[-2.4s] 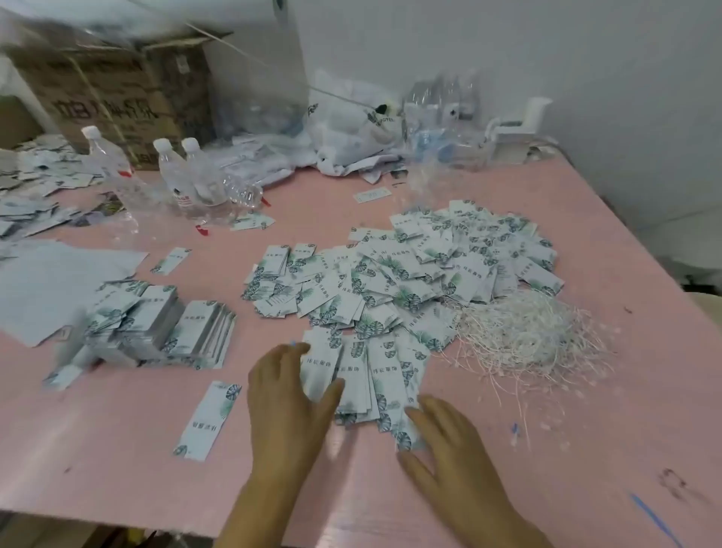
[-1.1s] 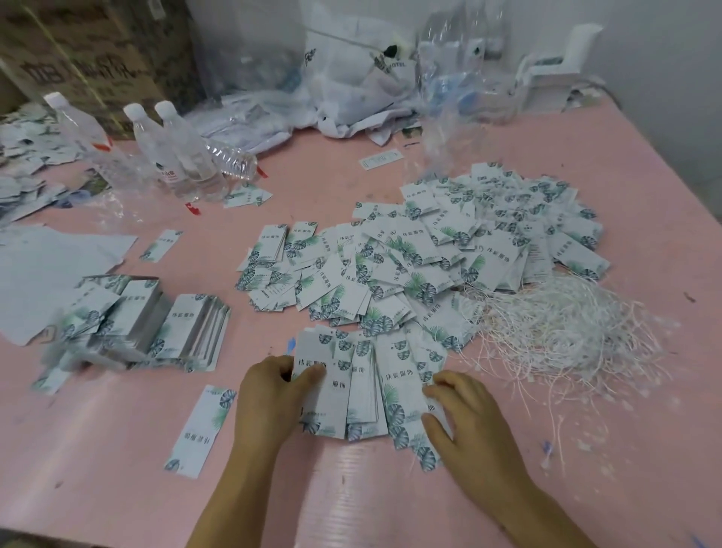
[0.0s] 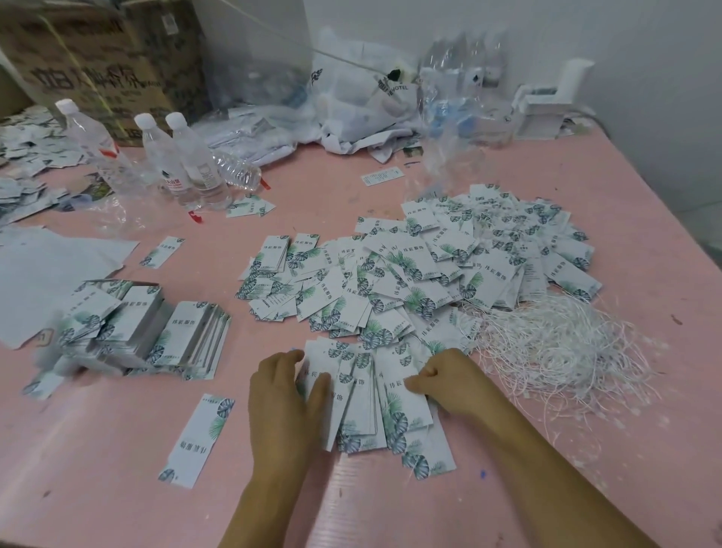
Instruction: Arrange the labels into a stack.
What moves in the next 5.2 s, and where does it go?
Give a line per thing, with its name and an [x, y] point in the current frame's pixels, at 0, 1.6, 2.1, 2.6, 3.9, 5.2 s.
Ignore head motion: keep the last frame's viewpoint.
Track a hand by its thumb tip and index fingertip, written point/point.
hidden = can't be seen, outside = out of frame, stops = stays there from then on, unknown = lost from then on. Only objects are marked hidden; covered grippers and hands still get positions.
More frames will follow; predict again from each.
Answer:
leaf-print paper label pair: [404, 388] hidden hidden [430, 428] [439, 457] [448, 450]
white tag string: hidden hidden hidden hidden [462, 403] [477, 409]

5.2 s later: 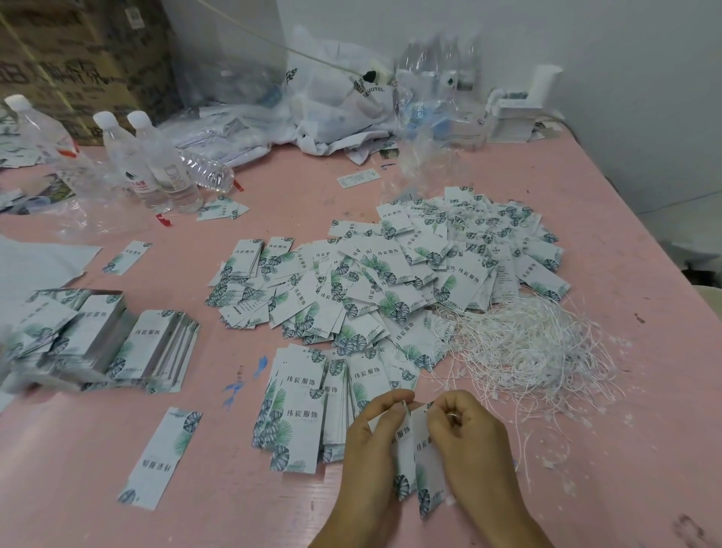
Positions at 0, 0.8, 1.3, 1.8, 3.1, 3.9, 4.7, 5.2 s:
leaf-print paper label pair: [420, 458] [417, 458] [415, 455] [411, 449] [405, 449] [422, 438] [446, 439] [451, 453]
white tag string: [448, 415] [444, 416] [430, 416] [405, 402] hidden [412, 404] [434, 405] [431, 403]
left hand: [416, 410]/[414, 397] [426, 414]/[414, 398] [408, 401]/[394, 392] [407, 401]/[400, 391] [381, 391]/[410, 412] [377, 396]/[392, 409] [393, 389]/[400, 391] [428, 416]/[428, 399]
right hand: [427, 414]/[427, 417] [422, 418]/[433, 432] [431, 421]/[428, 416] [405, 408]/[405, 404] [405, 416]/[408, 417] [425, 408]/[415, 408] [467, 406]/[460, 393] [438, 403]/[430, 391]

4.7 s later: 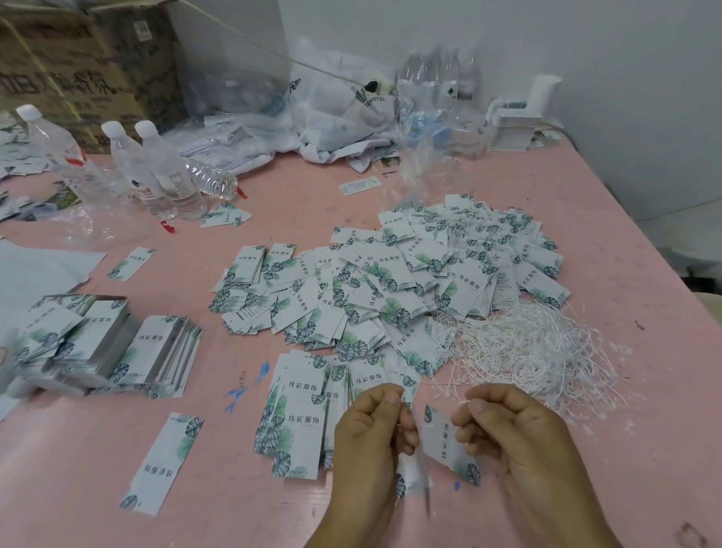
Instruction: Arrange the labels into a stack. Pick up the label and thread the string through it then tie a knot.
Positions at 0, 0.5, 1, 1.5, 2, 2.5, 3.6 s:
leaf-print paper label pair: [447, 445] [453, 458] [451, 454] [445, 448] [442, 441] [441, 439] [430, 271]
white tag string: [434, 411] [432, 409] [432, 408] [430, 412] [429, 417] [419, 404] hidden
left hand: [394, 395]/[401, 397] [428, 421]/[429, 405] [423, 417]/[434, 416] [424, 419]/[433, 421] [427, 427]/[421, 403] [426, 405]/[427, 406] [407, 434]/[414, 427]
right hand: [467, 412]/[460, 399] [439, 409]/[431, 397] [434, 414]/[429, 401] [431, 417]/[425, 406] [432, 425]/[426, 415] [441, 449]/[416, 398] [438, 270]/[428, 268]

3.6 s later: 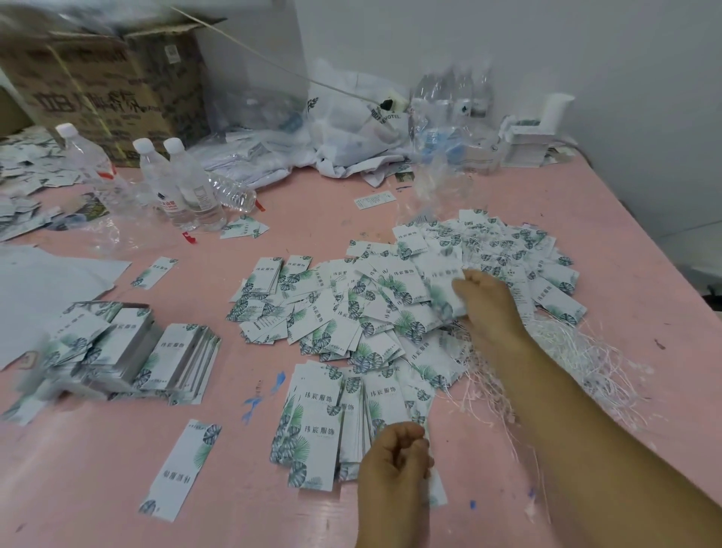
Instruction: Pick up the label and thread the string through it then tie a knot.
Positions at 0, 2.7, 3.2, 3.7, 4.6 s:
leaf-print paper label pair: [443, 285] [429, 280] stops

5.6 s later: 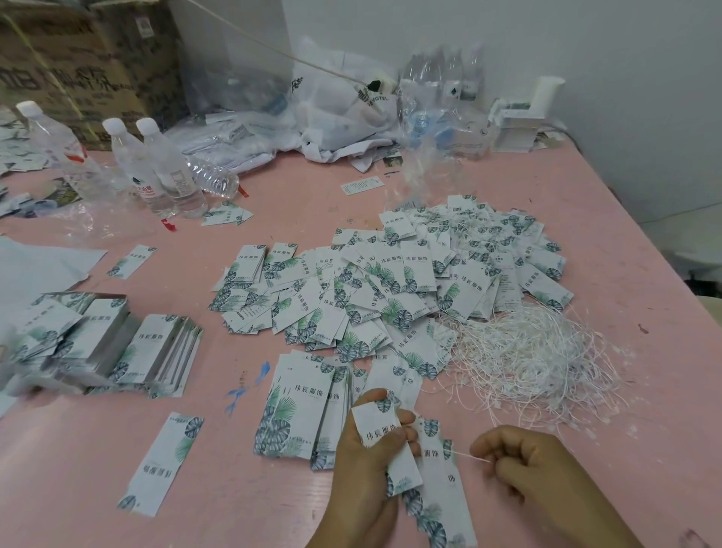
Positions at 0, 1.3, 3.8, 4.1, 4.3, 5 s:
leaf-print paper label pair: [388, 445] [390, 446] hidden hidden [389, 448] [405, 465]
white tag string: [465, 454] [417, 443] hidden hidden hidden hidden
right hand: [501, 474]/[473, 464] [411, 453]/[407, 445] unknown

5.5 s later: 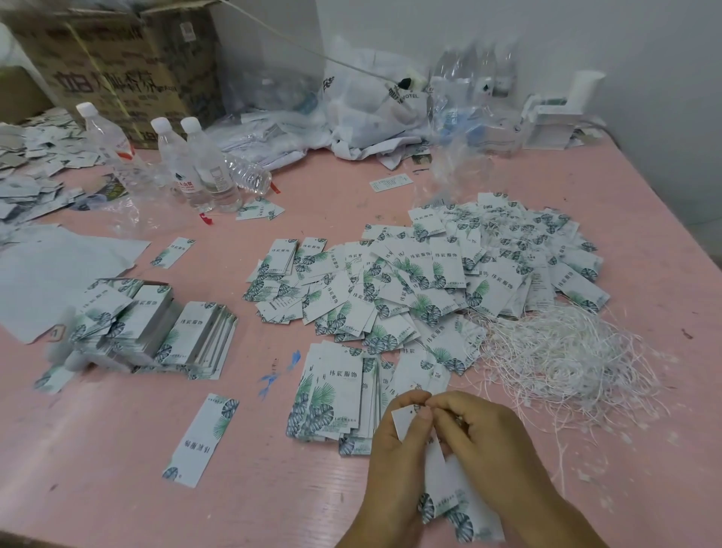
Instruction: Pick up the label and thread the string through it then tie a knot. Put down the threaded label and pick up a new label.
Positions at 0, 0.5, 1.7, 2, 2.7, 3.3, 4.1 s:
leaf-print paper label pair: [432, 466] [432, 465] [431, 443] [435, 446] [447, 445] [437, 433] [426, 443]
white tag string: [460, 420] [466, 430] [463, 412] [464, 412] [473, 421] [445, 390] hidden
left hand: [441, 412]/[434, 403] [440, 413]/[435, 415] [447, 425]/[431, 405] [431, 427]/[425, 404] [448, 419]/[434, 406] [431, 415]/[421, 401] [397, 392]/[424, 402]
right hand: [431, 411]/[418, 405] [437, 420]/[426, 417] [440, 413]/[445, 409] [445, 414]/[450, 412] [448, 422]/[447, 427] [451, 396]/[442, 387] [426, 413]/[428, 416]

